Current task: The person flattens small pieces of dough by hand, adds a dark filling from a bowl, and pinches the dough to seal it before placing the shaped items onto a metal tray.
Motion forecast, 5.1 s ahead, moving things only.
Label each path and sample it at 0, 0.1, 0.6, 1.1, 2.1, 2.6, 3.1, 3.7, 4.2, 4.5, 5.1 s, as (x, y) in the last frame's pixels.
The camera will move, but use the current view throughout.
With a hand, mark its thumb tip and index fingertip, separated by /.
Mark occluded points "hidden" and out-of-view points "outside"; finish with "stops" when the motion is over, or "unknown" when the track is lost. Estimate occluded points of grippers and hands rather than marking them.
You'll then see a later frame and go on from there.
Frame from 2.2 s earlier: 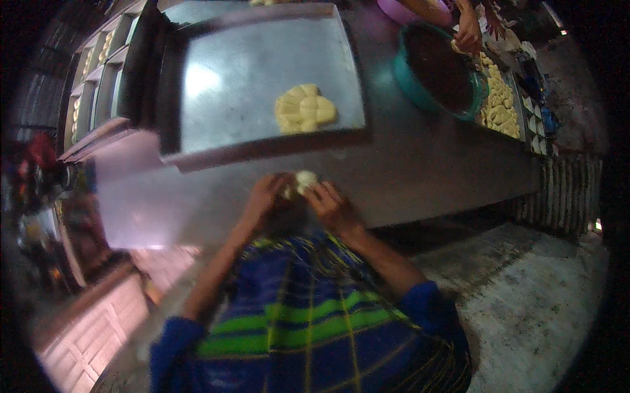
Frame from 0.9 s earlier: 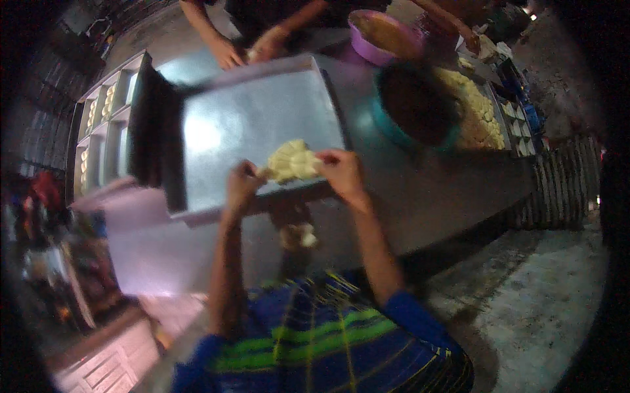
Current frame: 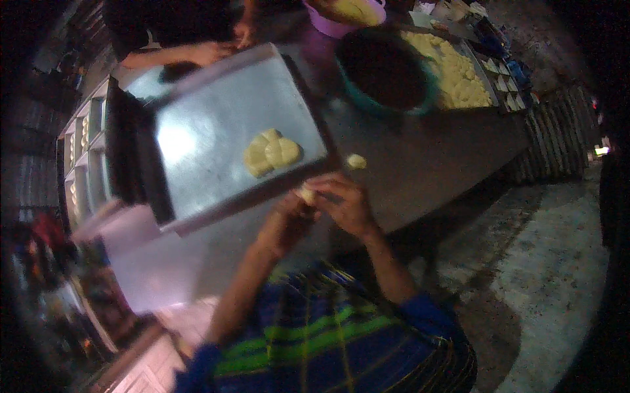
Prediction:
small dough piece: (307, 194) (312, 191) (361, 142) (402, 100) (337, 128) (301, 192) (288, 207) (276, 235) (281, 222) (281, 215) (291, 227)
left hand: (297, 192)/(310, 196) (296, 196)/(305, 198) (331, 231)/(323, 224) (270, 201)/(274, 197) (268, 209)/(282, 206) (282, 210)/(295, 199) (286, 215)/(281, 206) (269, 226)/(276, 218) (269, 223)/(273, 209) (275, 217)/(278, 209) (286, 228)/(289, 220)
right hand: (313, 201)/(310, 180) (313, 196)/(311, 179) (306, 232)/(297, 215) (402, 102)/(397, 92) (348, 131)/(333, 113) (315, 195)/(312, 162) (311, 227)/(298, 216) (287, 242)/(276, 225) (286, 223)/(287, 208) (290, 226)/(287, 211) (292, 222)/(289, 209)

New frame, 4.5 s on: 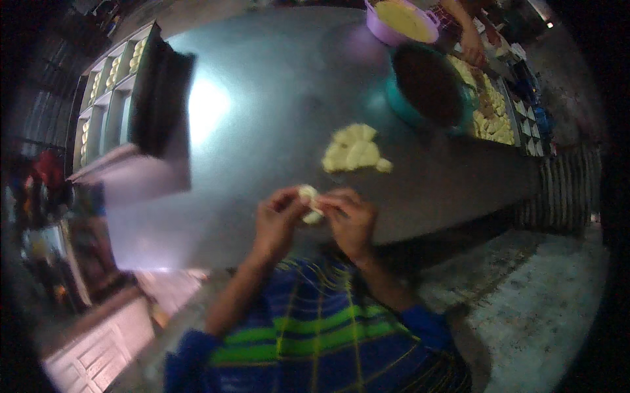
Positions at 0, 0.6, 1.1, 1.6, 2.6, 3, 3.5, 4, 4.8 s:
small dough piece: (309, 196) (316, 211) (322, 208) (323, 203) (329, 201) stops
small dough piece: (384, 166) (384, 166) (384, 166) (384, 166) (381, 161) (382, 170) (383, 190) (436, 103) (423, 116)
left hand: (302, 197)/(305, 191) (311, 211)/(315, 204) (315, 203)/(312, 189) (306, 204)/(299, 171) (278, 191)/(278, 178) (378, 196)/(383, 179) (391, 202)/(391, 185) (299, 181)/(302, 181) (298, 190)/(304, 190)
right hand: (317, 209)/(319, 193) (320, 205)/(319, 192) (323, 202)/(328, 199) (330, 207)/(329, 189) (381, 167)/(381, 155) (387, 191)/(365, 177) (391, 198)/(369, 180) (435, 110)/(433, 106) (424, 125)/(411, 105)

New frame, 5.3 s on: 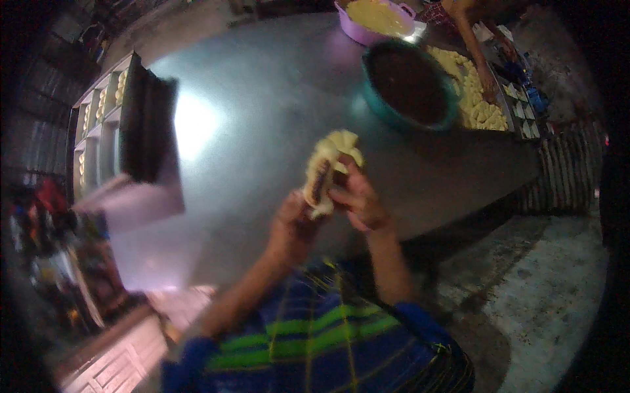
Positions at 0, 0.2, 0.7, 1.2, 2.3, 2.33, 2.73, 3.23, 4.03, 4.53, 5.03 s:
small dough piece: (318, 185) (317, 186) (301, 193) (293, 212) (296, 206) (296, 206) (303, 213) (314, 214) (317, 224) stops
small dough piece: hidden hidden hidden hidden hidden hidden hidden hidden hidden (314, 177) (320, 204)
left hand: (296, 193)/(314, 191) (288, 187)/(303, 185) (300, 201)/(300, 193) (290, 196)/(301, 199) (288, 198)/(293, 193) (288, 197)/(293, 193) (297, 210)/(301, 204) (312, 216)/(310, 209) (271, 213)/(268, 207) (305, 187)/(309, 173) (319, 170)/(322, 162)
right hand: (332, 185)/(332, 153) (335, 189)/(334, 164) (323, 211)/(314, 191) (314, 215)/(307, 200) (305, 218)/(299, 203) (306, 219)/(297, 204) (310, 212)/(307, 195) (323, 210)/(323, 202) (328, 231)/(321, 225) (326, 186)/(316, 178) (327, 210)/(323, 196)

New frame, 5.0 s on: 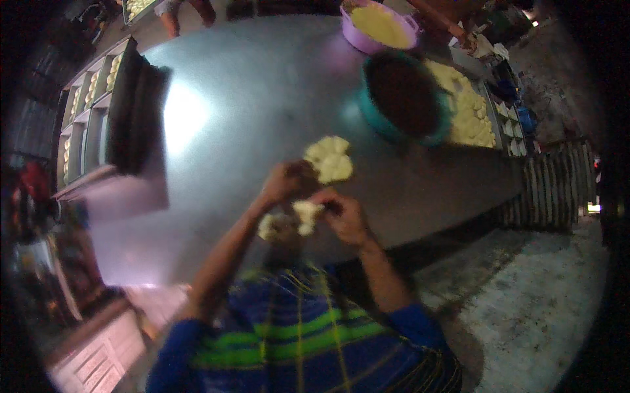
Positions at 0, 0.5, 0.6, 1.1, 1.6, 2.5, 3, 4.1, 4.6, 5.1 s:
clump of yellow dough portions: (329, 160) (329, 160) (329, 160) (327, 152) (326, 151) (392, 199) (382, 164) stops
small dough piece: (307, 209) (301, 202) (299, 200) (350, 172) hidden hidden hidden (376, 85) (380, 92) (318, 104)
left hand: (306, 174)/(309, 166) (286, 166)/(310, 161) (287, 166)/(307, 165) (326, 157)/(308, 149) (319, 159)/(319, 153) (340, 189)/(339, 190) (311, 163)/(314, 156) (212, 186)/(216, 185) (223, 175)/(227, 173) (279, 152)/(294, 152)
right hand: (314, 215)/(310, 201) (304, 208)/(301, 192) (305, 210)/(304, 192) (340, 162)/(350, 159) (330, 160)/(334, 157) (416, 219)/(408, 207) (291, 172)/(290, 171) (376, 88)/(368, 84) (382, 94)/(367, 89) (325, 111)/(319, 76)

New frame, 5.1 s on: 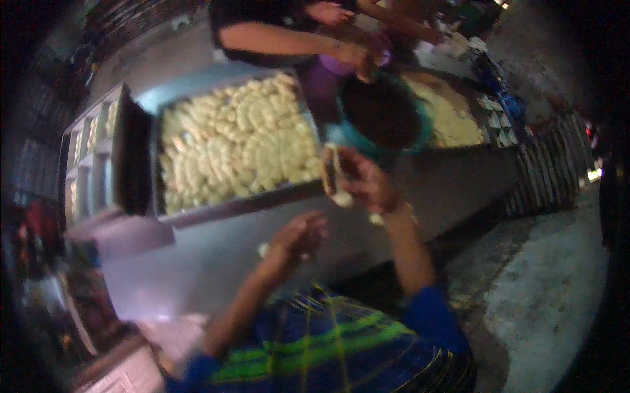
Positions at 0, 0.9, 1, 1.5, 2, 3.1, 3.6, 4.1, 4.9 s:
small dough piece: (335, 177) (282, 208) (280, 204) (295, 227) (276, 233) (278, 228) (282, 237) (292, 234) (314, 241)
left hand: (304, 222)/(315, 216) (270, 204)/(271, 202) (276, 205)/(270, 201) (287, 236)/(286, 227) (272, 220)/(286, 218) (274, 229)/(280, 222) (285, 236)/(286, 230) (288, 231)/(285, 223) (249, 233)/(246, 213)
right hand: (343, 185)/(333, 148) (304, 222)/(296, 208) (299, 225)/(290, 213) (304, 230)/(295, 211) (299, 235)/(290, 221) (285, 241)/(282, 227) (291, 233)/(290, 221) (300, 227)/(302, 226) (323, 249)/(317, 241)

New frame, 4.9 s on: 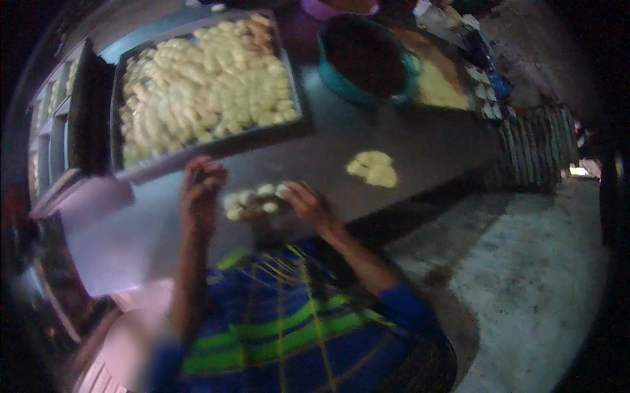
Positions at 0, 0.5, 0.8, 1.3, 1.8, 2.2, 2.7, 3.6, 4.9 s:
small dough piece: hidden (355, 167) (330, 163) (253, 175) (276, 187) (293, 196) (369, 77) (306, 111) (258, 165)
left hand: (209, 182)/(206, 159) (210, 187)/(209, 171) (221, 178)/(223, 169) (227, 144)/(267, 139) (295, 182)/(293, 164) (296, 183)/(307, 177) (231, 167)/(237, 169) (271, 162)/(288, 156) (248, 173)/(241, 164)
right hand: (292, 200)/(286, 191) (357, 175)/(356, 164) (336, 167)/(337, 153) (254, 188)/(254, 166) (282, 188)/(268, 176) (296, 191)/(280, 177) (373, 83)/(368, 81) (313, 117)/(299, 88) (278, 181)/(266, 161)

